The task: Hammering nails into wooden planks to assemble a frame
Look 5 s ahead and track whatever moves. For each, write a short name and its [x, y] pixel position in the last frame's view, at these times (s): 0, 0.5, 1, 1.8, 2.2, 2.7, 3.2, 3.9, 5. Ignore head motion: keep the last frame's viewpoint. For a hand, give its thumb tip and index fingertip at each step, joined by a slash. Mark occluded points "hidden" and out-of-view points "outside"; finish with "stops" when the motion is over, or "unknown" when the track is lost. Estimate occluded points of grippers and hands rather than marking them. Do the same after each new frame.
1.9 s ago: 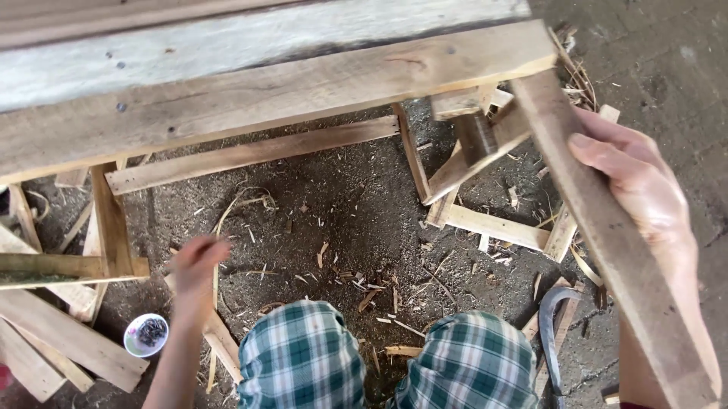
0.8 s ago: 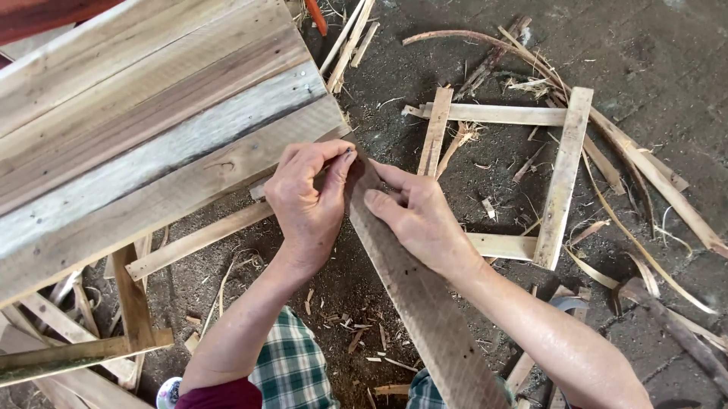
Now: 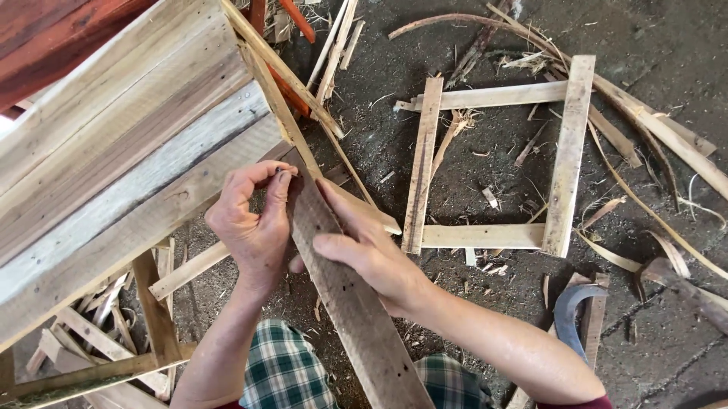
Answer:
dark brown wooden plank: [355, 295] [345, 288] [331, 287] [360, 299] [383, 303] [403, 292] [414, 290] [329, 294] [362, 303]
small metal nail: [287, 170] [284, 172] [280, 175] [284, 174] [288, 166] [293, 163] hidden hidden [308, 184]
left hand: [288, 166]/[286, 169] [281, 169]/[283, 170] [277, 167]/[277, 171] [284, 166]/[287, 173] [283, 161]/[289, 164] [295, 164]/[292, 164] [324, 162]/[308, 161] [306, 183]/[301, 178] [309, 180]/[304, 181]
right hand: [304, 247]/[305, 181] [359, 232]/[314, 216] [311, 199]/[300, 174] [314, 194]/[305, 174] [304, 203]/[294, 181] [311, 225]/[302, 204] [328, 224]/[323, 202] [462, 319]/[480, 291] [415, 214]/[415, 193]

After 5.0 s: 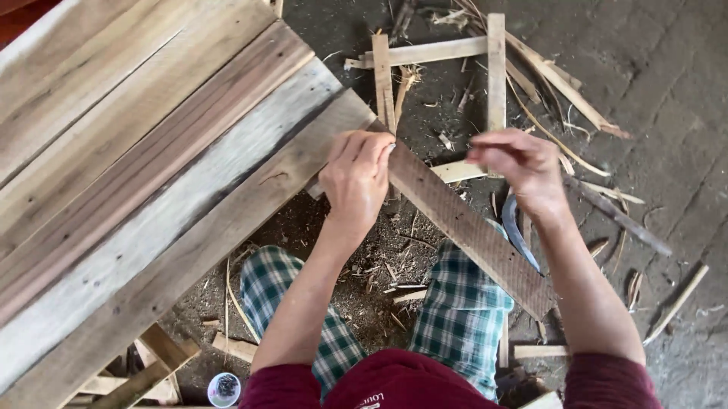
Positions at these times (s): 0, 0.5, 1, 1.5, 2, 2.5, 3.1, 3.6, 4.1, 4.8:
claw hammer with wooden handle: [609, 209] [609, 209] [609, 209] [609, 209] [609, 209] [609, 209] [609, 209] [618, 205] [581, 198] [483, 169]
small metal nail: [391, 145] [391, 141] [393, 132] [383, 132] [382, 133] [385, 133] [386, 135] [383, 135] [383, 132] hidden
left hand: [388, 142]/[390, 143] [385, 147]/[385, 129] [375, 148]/[376, 116] [370, 161]/[371, 120] [383, 142]/[381, 129] [387, 133]/[381, 139] [384, 133]/[387, 131] [386, 134]/[388, 132] [384, 131]/[386, 132] [391, 131]/[384, 133]
right hand: [481, 154]/[476, 139] [388, 145]/[388, 139] [391, 120]/[392, 114] [384, 125]/[381, 122] [381, 129]/[379, 132] [480, 103]/[476, 82] [593, 221]/[612, 209] [585, 208]/[588, 186] [567, 212]/[577, 214] [503, 152]/[500, 124]

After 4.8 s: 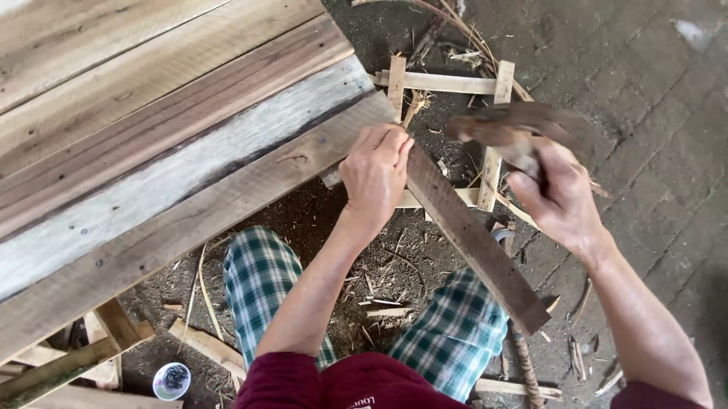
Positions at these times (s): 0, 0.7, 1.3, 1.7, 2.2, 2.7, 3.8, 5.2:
claw hammer with wooden handle: [535, 165] [437, 167] [463, 185] [463, 190] [440, 187] [459, 170] [483, 184] [431, 199]
left hand: [412, 139]/[405, 139] [411, 138]/[402, 140] [414, 143]/[406, 139] [415, 140]/[402, 139] [415, 141]/[401, 139] [414, 142]/[401, 142] [396, 142]/[405, 135] [395, 151]/[406, 139]
right hand: [515, 176]/[514, 151] [475, 162]/[476, 135] [497, 167]/[505, 141] [481, 172]/[489, 140] [475, 164]/[480, 139] [485, 150]/[485, 132] [502, 156]/[520, 136] [471, 162]/[481, 147]

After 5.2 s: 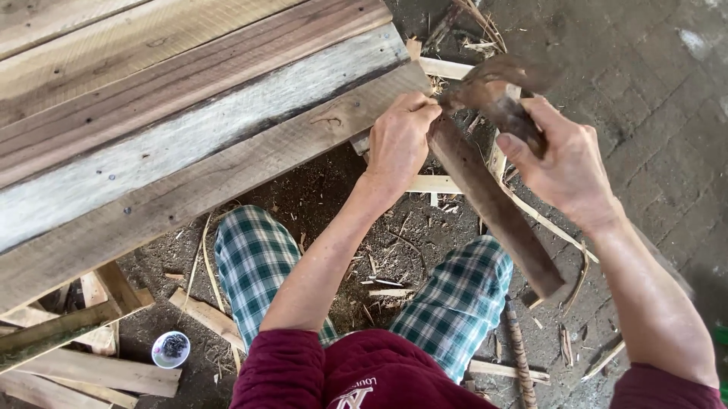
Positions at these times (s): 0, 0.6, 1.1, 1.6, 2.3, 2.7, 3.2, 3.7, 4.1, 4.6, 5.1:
claw hammer with wooden handle: [521, 127] [548, 125] [521, 128] [519, 125] [514, 125] [520, 117] [537, 101] [567, 111] [578, 106] [582, 112] [558, 164]
left hand: [423, 122]/[436, 110] [402, 128]/[426, 125] [409, 138]/[433, 127] [436, 134]/[446, 130] [433, 135]/[444, 130] [429, 136]/[444, 131] [426, 140]/[443, 132] stops
right hand: [509, 129]/[517, 116] [523, 135]/[533, 120] [503, 138]/[514, 132] [499, 136]/[504, 117] [499, 137]/[502, 118] [513, 133]/[514, 111] [526, 118]/[530, 97] [538, 132]/[546, 120] [543, 120]/[553, 109] [538, 125]/[547, 101] [522, 154]/[529, 146]

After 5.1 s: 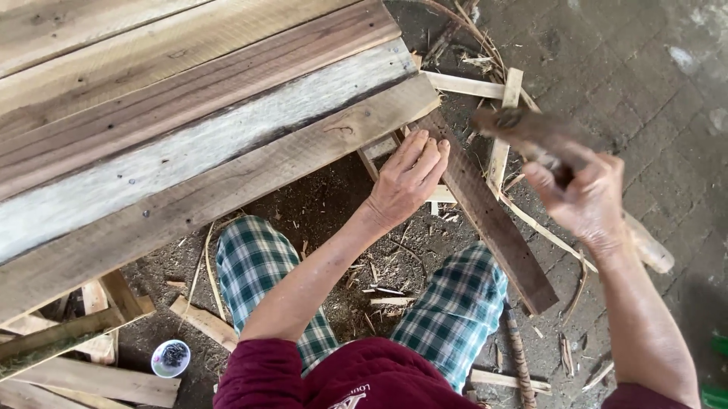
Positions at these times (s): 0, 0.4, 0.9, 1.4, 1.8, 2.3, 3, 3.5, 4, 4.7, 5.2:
claw hammer with wooden handle: [563, 173] [545, 186] [544, 189] [539, 188] [525, 155] [520, 163] [522, 167] [538, 142] [532, 147] [547, 159] [534, 183]
left hand: [435, 151]/[446, 143] [409, 173]/[426, 163] [421, 127]/[424, 127] [432, 125]/[427, 127] [433, 122]/[426, 120] [435, 122]/[435, 124] [438, 108]/[427, 111] [433, 119]/[431, 112] [435, 121]/[427, 128] [428, 119]/[427, 113] [417, 128]/[428, 123]
right hand: [529, 163]/[534, 156] [500, 179]/[505, 144] [501, 179]/[506, 147] [490, 199]/[515, 164] [505, 166]/[495, 145] [490, 182]/[486, 145] [486, 170]/[485, 143] [503, 137]/[507, 115] [506, 130]/[513, 112] [515, 156]/[516, 140] [490, 167]/[499, 150]

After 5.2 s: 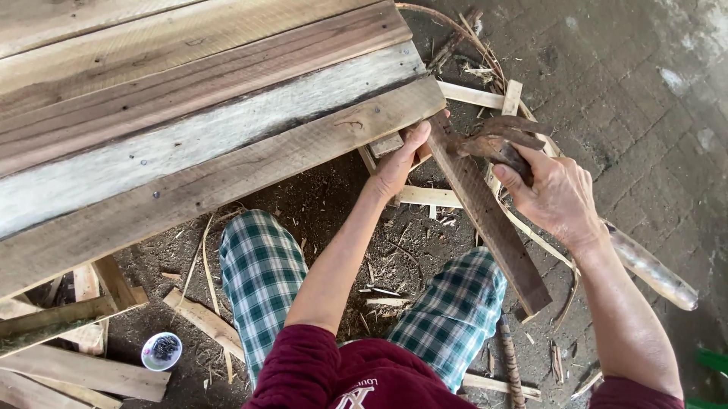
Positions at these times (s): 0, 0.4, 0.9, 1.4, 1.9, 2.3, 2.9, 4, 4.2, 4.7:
claw hammer with wooden handle: [537, 182] [538, 182] [536, 179] [540, 184] [533, 172] [532, 155] [526, 141] [542, 139] [607, 79] [552, 126]
left hand: [426, 126]/[435, 122] [452, 156]/[414, 134] [491, 203]/[436, 161] [487, 188]/[469, 169] [485, 188]/[481, 186] [488, 188]/[486, 190] [487, 192]/[484, 191] [493, 191]/[500, 203] [490, 189]/[495, 183] [489, 190]/[491, 181]
right hand: [497, 165]/[504, 151] [497, 163]/[507, 148] [496, 162]/[507, 142] [500, 167]/[502, 158] [503, 179]/[500, 157] [505, 170]/[488, 149] [479, 176]/[478, 140] [513, 124]/[508, 108] [567, 92]/[551, 76] [502, 118]/[498, 98]

